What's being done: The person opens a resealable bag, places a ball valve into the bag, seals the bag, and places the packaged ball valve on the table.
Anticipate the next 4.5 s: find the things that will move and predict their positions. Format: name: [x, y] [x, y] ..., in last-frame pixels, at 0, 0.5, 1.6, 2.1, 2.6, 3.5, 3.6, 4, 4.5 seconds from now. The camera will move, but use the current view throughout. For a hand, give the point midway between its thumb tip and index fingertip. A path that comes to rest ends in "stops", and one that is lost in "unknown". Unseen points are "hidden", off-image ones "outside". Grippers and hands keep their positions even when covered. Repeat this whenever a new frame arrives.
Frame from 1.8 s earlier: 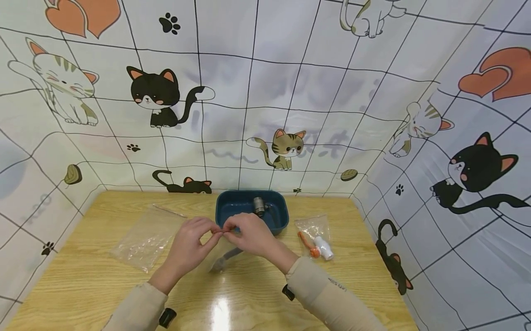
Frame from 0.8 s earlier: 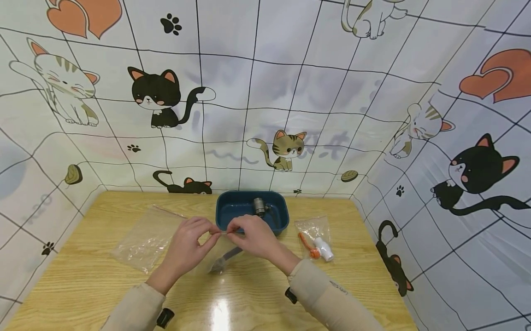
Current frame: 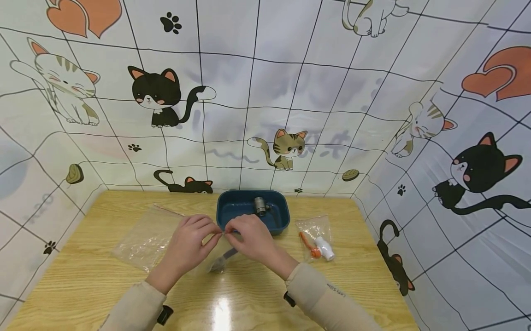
right hand: [228, 235] [233, 235] [241, 235] [245, 234] [249, 234] [255, 234] [252, 233] [226, 230] [224, 229]

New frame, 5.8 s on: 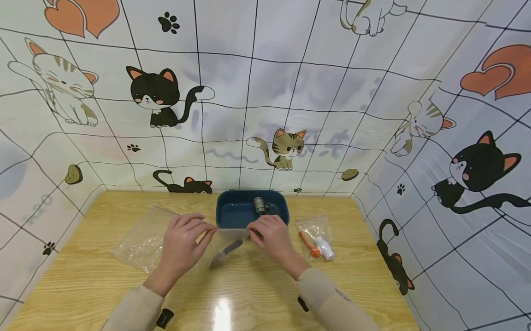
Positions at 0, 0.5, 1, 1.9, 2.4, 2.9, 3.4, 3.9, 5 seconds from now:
clear bag with blue-handled ball valve: [230, 248] [232, 246] [231, 246] [232, 255] [248, 267] [272, 265] stops
left hand: [219, 230] [220, 229] [224, 226] [216, 231] [213, 236] [209, 237] [210, 241] [208, 244] [183, 237]
right hand: [251, 229] [258, 229] [253, 231] [250, 239] [264, 247] [287, 248] [296, 247] [293, 251] [251, 236]

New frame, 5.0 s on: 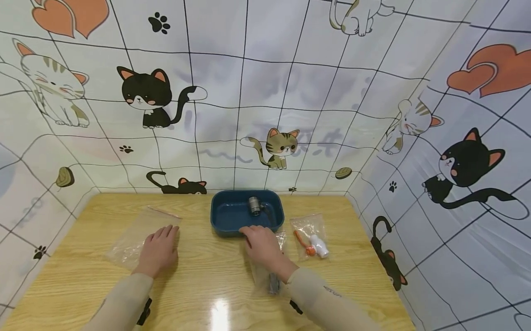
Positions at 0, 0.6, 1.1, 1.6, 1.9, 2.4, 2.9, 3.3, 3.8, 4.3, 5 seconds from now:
clear resealable plastic bag: [144, 240] [143, 243] [142, 249] [142, 251] [144, 253] [161, 255] [193, 255] [212, 256] [225, 258] [223, 269] [220, 269]
left hand: [178, 238] [181, 239] [183, 243] [178, 247] [183, 247] [196, 245] [211, 239] [216, 234] [223, 231] [224, 237] [225, 237]
right hand: [245, 235] [225, 243] [221, 245] [221, 249] [220, 250] [215, 244] [215, 242] [222, 243] [227, 237] stops

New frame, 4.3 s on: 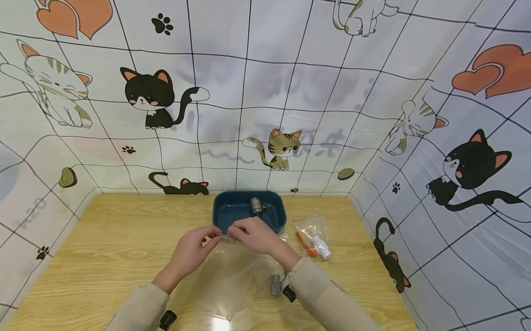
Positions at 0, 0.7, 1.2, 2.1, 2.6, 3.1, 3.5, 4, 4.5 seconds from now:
clear resealable plastic bag: [226, 270] [223, 271] [221, 270] [217, 264] [213, 260] stops

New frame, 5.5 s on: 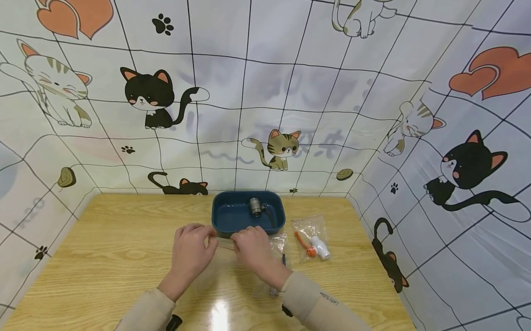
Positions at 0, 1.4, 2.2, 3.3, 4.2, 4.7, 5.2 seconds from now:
right hand: [238, 242] [234, 241] [236, 244] [230, 244] [241, 245] [240, 238] [253, 214]

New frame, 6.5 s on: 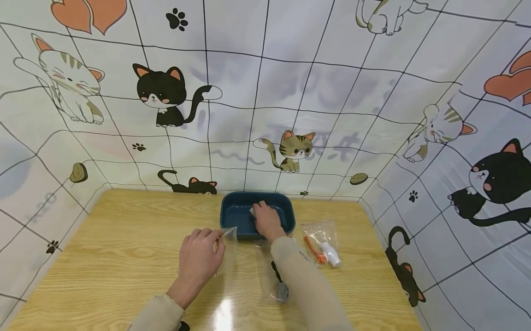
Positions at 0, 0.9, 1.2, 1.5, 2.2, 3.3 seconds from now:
clear resealable plastic bag: [221, 258] [219, 257] [220, 256] [221, 254] [215, 255] [203, 256]
metal ball valve with long lever: [258, 211] [253, 209] [254, 209] [251, 213] [239, 230] [237, 236]
right hand: [257, 213] [253, 209] [254, 211] [252, 215] [242, 231] [236, 243]

